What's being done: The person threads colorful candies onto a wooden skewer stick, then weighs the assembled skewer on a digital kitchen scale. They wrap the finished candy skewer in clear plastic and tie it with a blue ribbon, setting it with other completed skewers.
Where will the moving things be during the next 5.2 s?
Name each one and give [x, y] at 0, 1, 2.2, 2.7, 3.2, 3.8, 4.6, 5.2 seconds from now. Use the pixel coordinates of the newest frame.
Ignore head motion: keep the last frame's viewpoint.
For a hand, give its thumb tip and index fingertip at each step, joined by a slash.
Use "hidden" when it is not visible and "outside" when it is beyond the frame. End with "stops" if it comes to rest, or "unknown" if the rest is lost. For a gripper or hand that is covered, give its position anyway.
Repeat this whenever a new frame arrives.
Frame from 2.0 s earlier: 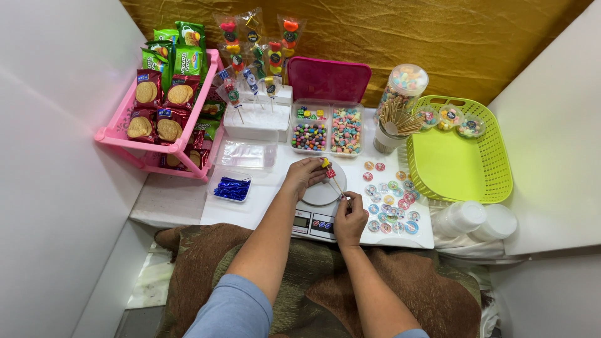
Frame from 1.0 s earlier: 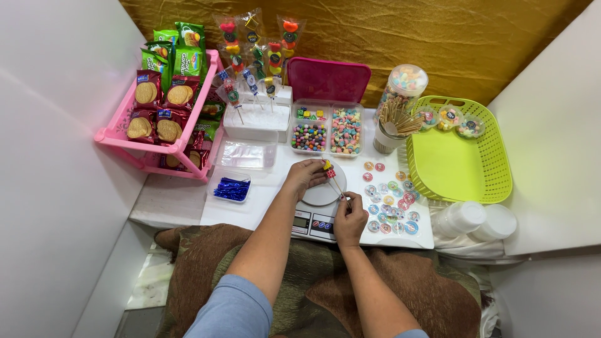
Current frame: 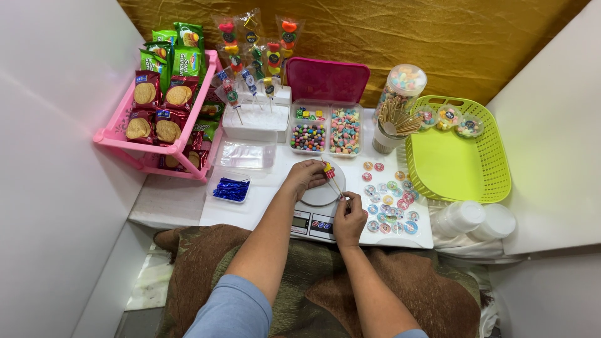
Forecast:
left hand: [325, 166]/[325, 165] [309, 147]/[309, 147] [309, 115]/[311, 113] [311, 115]/[318, 108] [319, 131]/[322, 116] [305, 141]/[309, 142] [307, 161]/[307, 150] [307, 161]/[308, 150]

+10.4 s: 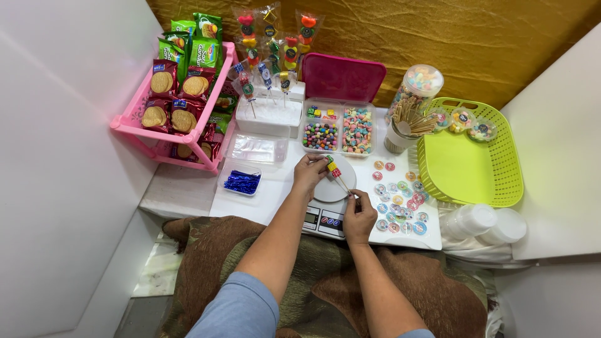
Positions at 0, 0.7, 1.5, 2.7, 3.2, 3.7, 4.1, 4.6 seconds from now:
small clear plastic bag: hidden hidden hidden hidden hidden hidden [259, 150] [258, 134]
left hand: [327, 159]/[323, 158] [330, 164]/[324, 155] [331, 167]/[325, 154] [304, 160]/[295, 148] [276, 144]/[275, 141] [261, 157]/[256, 151] [264, 157]/[256, 147] [258, 137]/[258, 128]

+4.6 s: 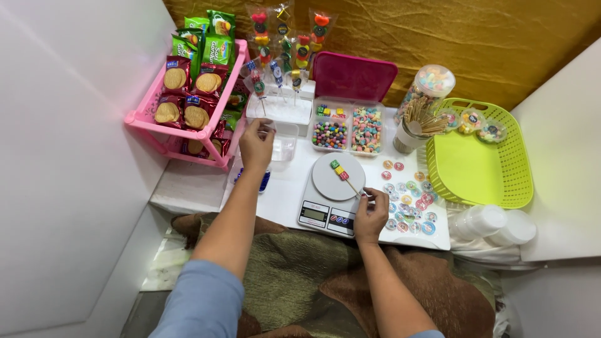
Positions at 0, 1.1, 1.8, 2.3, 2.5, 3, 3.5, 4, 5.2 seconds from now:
small clear plastic bag: [271, 131] [341, 199] [322, 194] [321, 191] [321, 191] [318, 189] [316, 193] [324, 193] [331, 204]
left hand: [271, 134]/[271, 124] [326, 217]/[333, 193] [317, 187]/[314, 187] [298, 182]/[306, 183] [297, 181]/[305, 177] [304, 182]/[310, 176] [318, 191]/[310, 180] [313, 188]/[313, 179] [332, 207]/[337, 196]
right hand: [365, 194]/[364, 190] [360, 192]/[359, 190] [341, 198]/[346, 192] [353, 192]/[352, 189] [350, 194]/[345, 192] [334, 202]/[335, 198] [329, 207]/[328, 200] [335, 205]/[331, 197] [339, 200]/[340, 198]

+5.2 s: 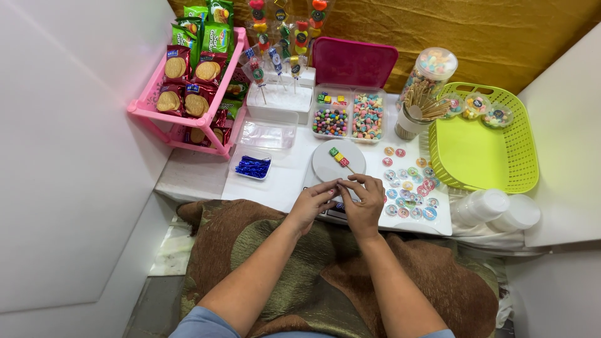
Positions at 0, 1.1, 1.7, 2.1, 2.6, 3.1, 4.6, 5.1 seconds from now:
green cube candy: [333, 151] [333, 152] [333, 152] [331, 153] [332, 156] [326, 162] [326, 159] [323, 156]
small clear plastic bag: [331, 190] [321, 167] [310, 171] [303, 162] [306, 160] [317, 160] [336, 165] [337, 164]
left hand: [332, 193]/[337, 181] [307, 171]/[316, 164] [316, 177]/[309, 168] [307, 163]/[298, 158] [307, 161]/[298, 157] [318, 166]/[309, 155] [348, 204]/[352, 184] [347, 205]/[351, 185]
right hand: [338, 185]/[339, 183] [372, 175]/[365, 183] [358, 180]/[361, 171] [365, 185]/[364, 179] [368, 185]/[367, 180] [365, 185]/[365, 181] [368, 187]/[366, 177] [366, 186]/[361, 178]

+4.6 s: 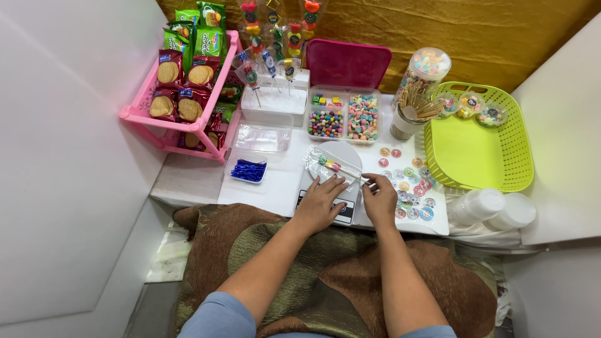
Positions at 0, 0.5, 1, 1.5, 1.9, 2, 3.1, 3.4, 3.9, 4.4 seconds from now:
blue twist-tie ribbon: hidden hidden hidden hidden hidden hidden [250, 158] [251, 155] [337, 183] [337, 188]
left hand: [345, 205]/[348, 184] [344, 206]/[347, 186] [344, 209]/[347, 187] [343, 208]/[348, 186] [284, 159]/[283, 153] [259, 157]/[259, 156] [242, 163]/[250, 156] [250, 161]/[251, 158] [331, 191]/[334, 182] [329, 200]/[332, 196]
right hand: [365, 187]/[362, 177] [362, 186]/[357, 178] [363, 185]/[365, 171] [360, 186]/[359, 173] [366, 179]/[363, 177] [369, 176]/[365, 176] [370, 176]/[365, 176] [372, 175]/[369, 173] [341, 185]/[340, 181] [343, 187]/[343, 184]

